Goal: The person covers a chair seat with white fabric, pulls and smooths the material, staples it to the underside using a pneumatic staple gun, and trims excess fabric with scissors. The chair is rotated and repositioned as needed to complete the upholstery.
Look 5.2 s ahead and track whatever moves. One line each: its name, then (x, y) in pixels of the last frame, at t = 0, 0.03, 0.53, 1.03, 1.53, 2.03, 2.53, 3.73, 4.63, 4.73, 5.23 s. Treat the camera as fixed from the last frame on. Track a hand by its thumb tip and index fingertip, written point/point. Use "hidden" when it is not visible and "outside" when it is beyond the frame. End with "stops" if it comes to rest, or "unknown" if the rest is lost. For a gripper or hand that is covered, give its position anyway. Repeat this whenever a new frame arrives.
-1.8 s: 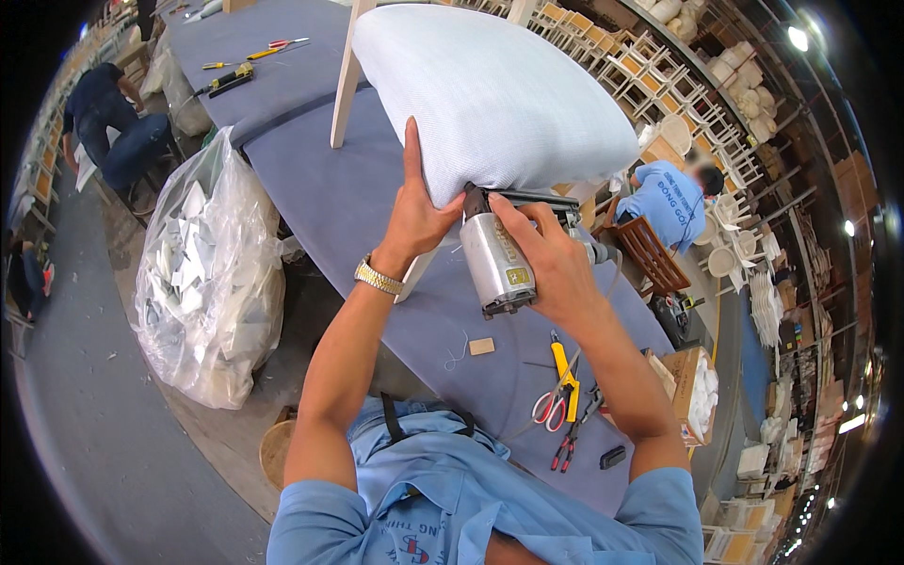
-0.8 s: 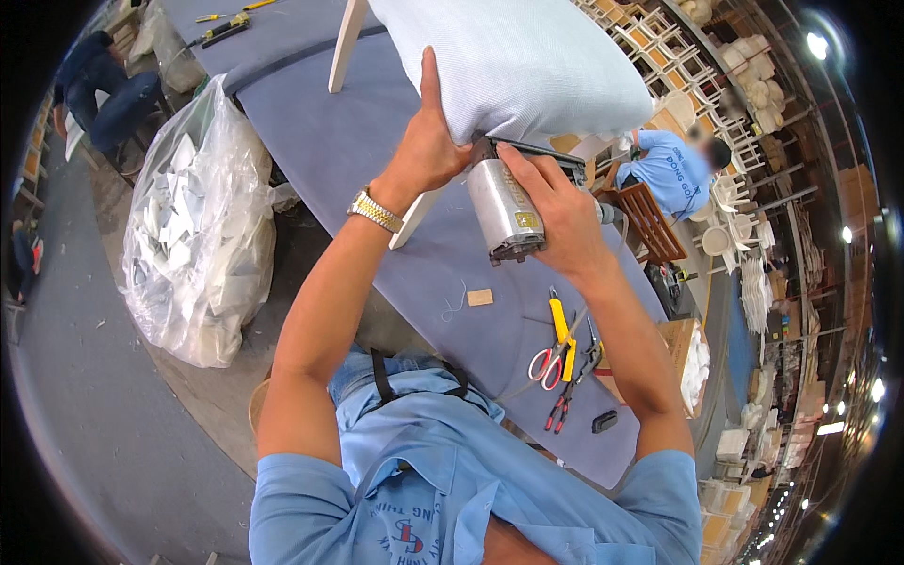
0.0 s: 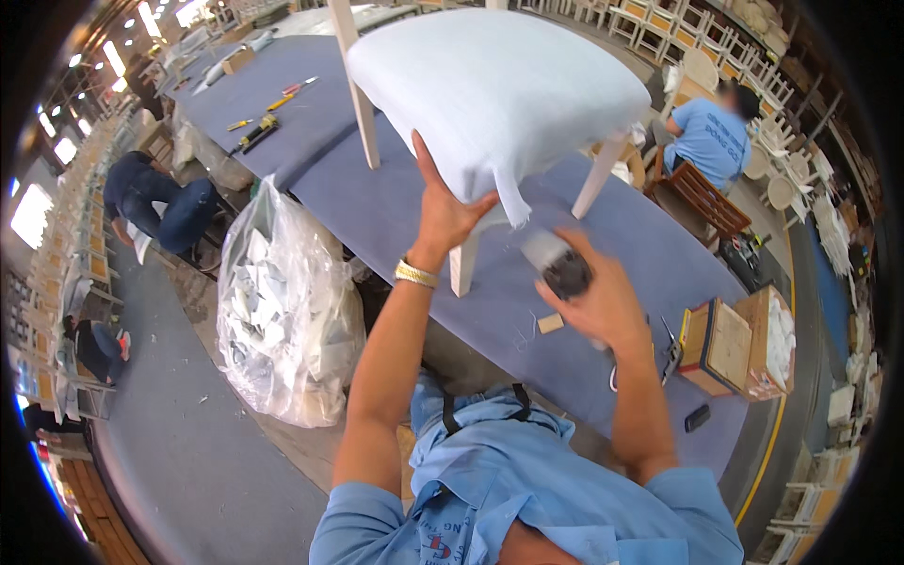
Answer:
wooden chair with white fabric seat and cane back: (487, 92) (488, 91) (459, 82) (497, 95) (477, 71) (452, 103) (470, 122) (585, 119) (555, 167) (549, 170) (577, 206)
silver pneumatic staple gun: (559, 266) (565, 276) (561, 350) (569, 345) (578, 338) stops
wooden stool with round seat: (407, 466) (407, 466) hidden hidden hidden hidden hidden (384, 435) (443, 414) stops
left hand: (496, 196)/(407, 135) (497, 196)/(406, 135) (496, 196)/(407, 139) (326, 84)/(326, 76) (348, 53)/(372, 79) (284, 111)/(316, 121) (310, 118)/(335, 122) (411, 432)/(412, 430) (312, 203)/(311, 187) (309, 160)/(299, 130) (682, 219)/(681, 190)
right hand: (540, 283)/(550, 231) (545, 296)/(558, 251) (541, 293)/(553, 272) (525, 222)/(530, 216) (591, 218)/(592, 215) (611, 235)/(614, 228) (638, 306)/(652, 299) (662, 315)/(654, 291) (623, 288)/(598, 255) (621, 285)/(590, 257) (603, 280)/(598, 255)

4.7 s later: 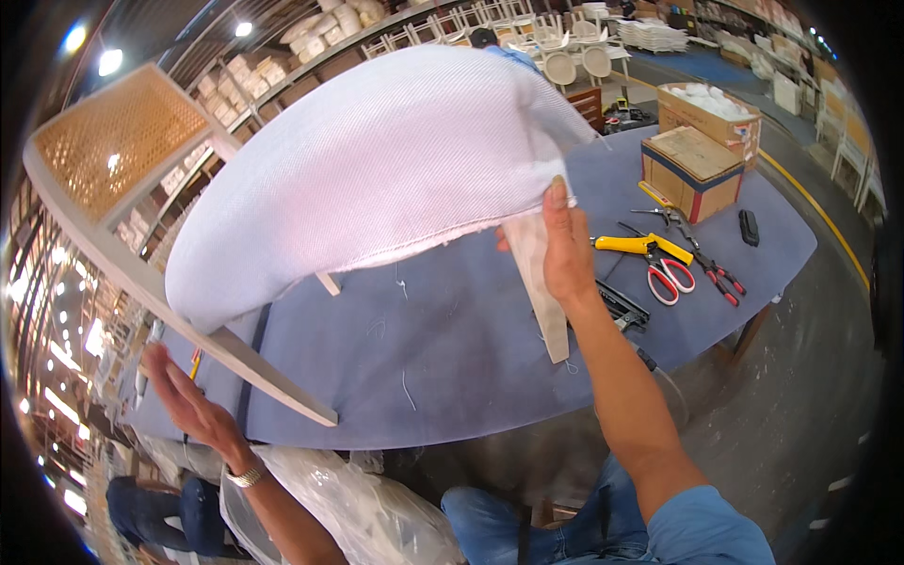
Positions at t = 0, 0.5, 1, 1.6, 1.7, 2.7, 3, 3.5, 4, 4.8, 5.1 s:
wooden chair with white fabric seat and cane back: (374, 177) (390, 167) (397, 160) (384, 116) (387, 108) (370, 121) (376, 122) (401, 111) (404, 116) (372, 122) (367, 117)
silver pneumatic staple gun: (619, 311) (619, 311) (619, 311) (619, 311) (619, 311) (625, 271) (650, 324) (571, 297) (558, 317) (531, 290) (529, 280)
left hand: (184, 369)/(164, 348) (495, 36)/(486, 50) (534, 86)/(503, 48) (493, 201)/(500, 55) (498, 199)/(501, 55) (488, 200)/(520, 68) (486, 193)/(517, 61) (484, 193)/(512, 60) (473, 197)/(523, 63) (446, 192)/(508, 62) (443, 192)/(506, 63)
right hand: (555, 184)/(509, 215) (532, 198)/(511, 201) (534, 206)/(514, 213) (512, 185)/(500, 199) (514, 193)/(504, 202) (619, 295)/(632, 272) (614, 311)/(631, 264) (559, 314)/(573, 249) (545, 320)/(557, 270) (512, 323)/(542, 247) (517, 301)/(543, 242)

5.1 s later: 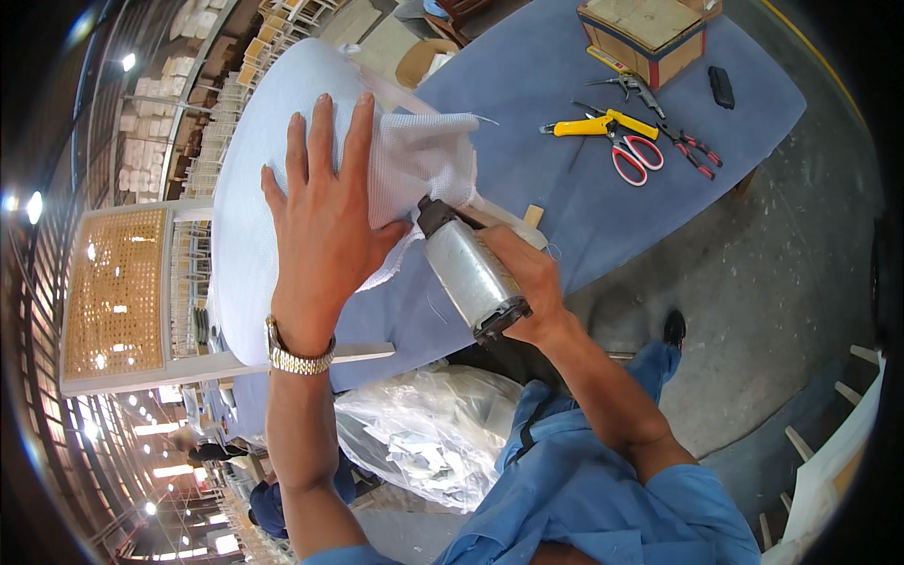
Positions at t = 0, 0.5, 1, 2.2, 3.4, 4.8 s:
wooden chair with white fabric seat and cane back: (290, 198) (290, 203) (251, 193) (263, 226) (295, 187) (295, 187)
silver pneumatic staple gun: (470, 271) (471, 265) (635, 237) hidden (616, 196) (616, 196)
scissors with red and white handles: (631, 150) (631, 150) (631, 150) hidden (630, 144) (585, 326)
left hand: (381, 225)/(368, 101) (393, 213)/(374, 96) (413, 224)/(329, 119) (254, 309)/(233, 297) (607, 351)/(587, 336) (474, 267)/(469, 264)
right hand: (466, 291)/(471, 241) (471, 295)/(471, 236) (628, 257)/(614, 220) (491, 194)/(488, 179) (641, 163)/(636, 141) (577, 348)/(577, 317)

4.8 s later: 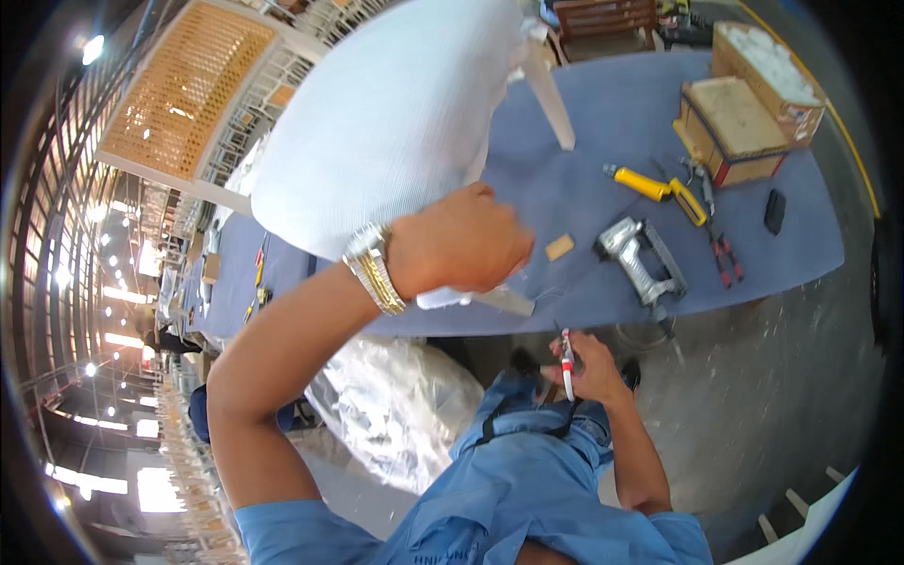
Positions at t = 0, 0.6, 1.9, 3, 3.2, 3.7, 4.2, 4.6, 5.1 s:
scissors with red and white handles: (566, 362) (537, 333) (492, 297) (492, 261) (489, 252) (490, 252) (494, 240) (534, 251) (499, 292)
left hand: (501, 275)/(497, 271) (484, 263)/(493, 251) (504, 264)/(510, 244) (530, 252)/(526, 228) (533, 245)/(528, 221) (536, 233)/(528, 208) (548, 229)/(541, 203) (523, 271)/(543, 207) (418, 290)/(402, 279)
right hand: (550, 378)/(562, 351) (517, 354)/(529, 329) (476, 321)/(502, 302) (477, 297)/(505, 264) (472, 288)/(501, 253) (471, 285)/(500, 251) (481, 273)/(509, 240) (513, 269)/(529, 247) (474, 301)/(490, 282)

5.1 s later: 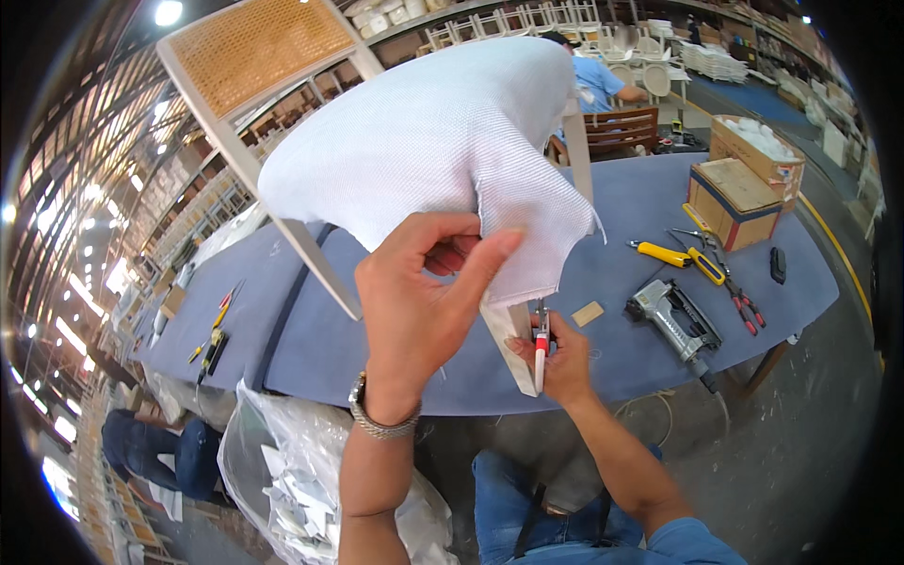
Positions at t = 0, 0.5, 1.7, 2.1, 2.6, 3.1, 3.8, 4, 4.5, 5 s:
scissors with red and white handles: (541, 336) (573, 326) (557, 284) (552, 280) (552, 266) (704, 276) (710, 288) (718, 286) stops
small white fabric offcut: hidden hidden hidden hidden (464, 284) (524, 371) (262, 485) hidden hidden hidden
left hand: (502, 239)/(475, 229) (450, 251)/(437, 238) (467, 282)/(458, 263) (477, 275)/(466, 258) (487, 270)/(476, 266) (519, 374)/(513, 364) (274, 494)/(271, 494) (313, 468)/(288, 474) (353, 284)/(302, 214) (425, 226)/(470, 135)
right hand: (509, 345)/(527, 327) (567, 357)/(560, 345) (568, 343)/(605, 312) (552, 336)/(593, 307) (531, 321)/(558, 293) (662, 307)/(666, 282) (690, 264)/(684, 261) (643, 270)/(572, 296) (535, 223)/(501, 243) (536, 257)/(456, 269)

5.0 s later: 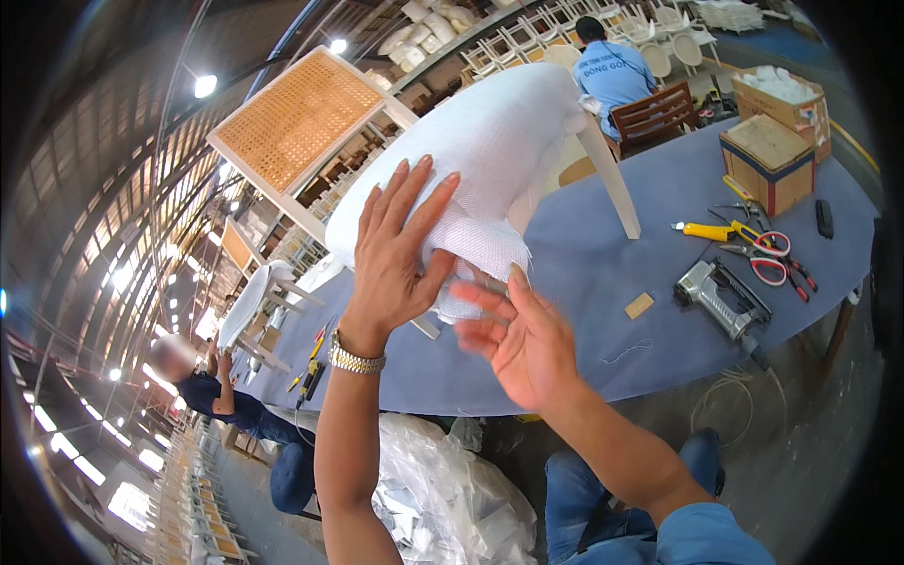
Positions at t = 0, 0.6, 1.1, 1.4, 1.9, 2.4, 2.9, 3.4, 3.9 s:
left hand: (447, 252)/(458, 181) (453, 256)/(433, 171) (440, 264)/(402, 191) (433, 265)/(402, 194) (416, 202)/(417, 157) (460, 248)/(365, 195) (443, 225)/(380, 178) (424, 243)/(400, 196) (433, 227)/(383, 185)
right hand: (531, 262)/(476, 281) (504, 243)/(469, 305) (480, 277)/(472, 333) (480, 274)/(472, 333) (481, 288)/(481, 347) (467, 285)/(464, 337) (467, 258)/(463, 310) (463, 254)/(462, 312) (458, 260)/(461, 314)

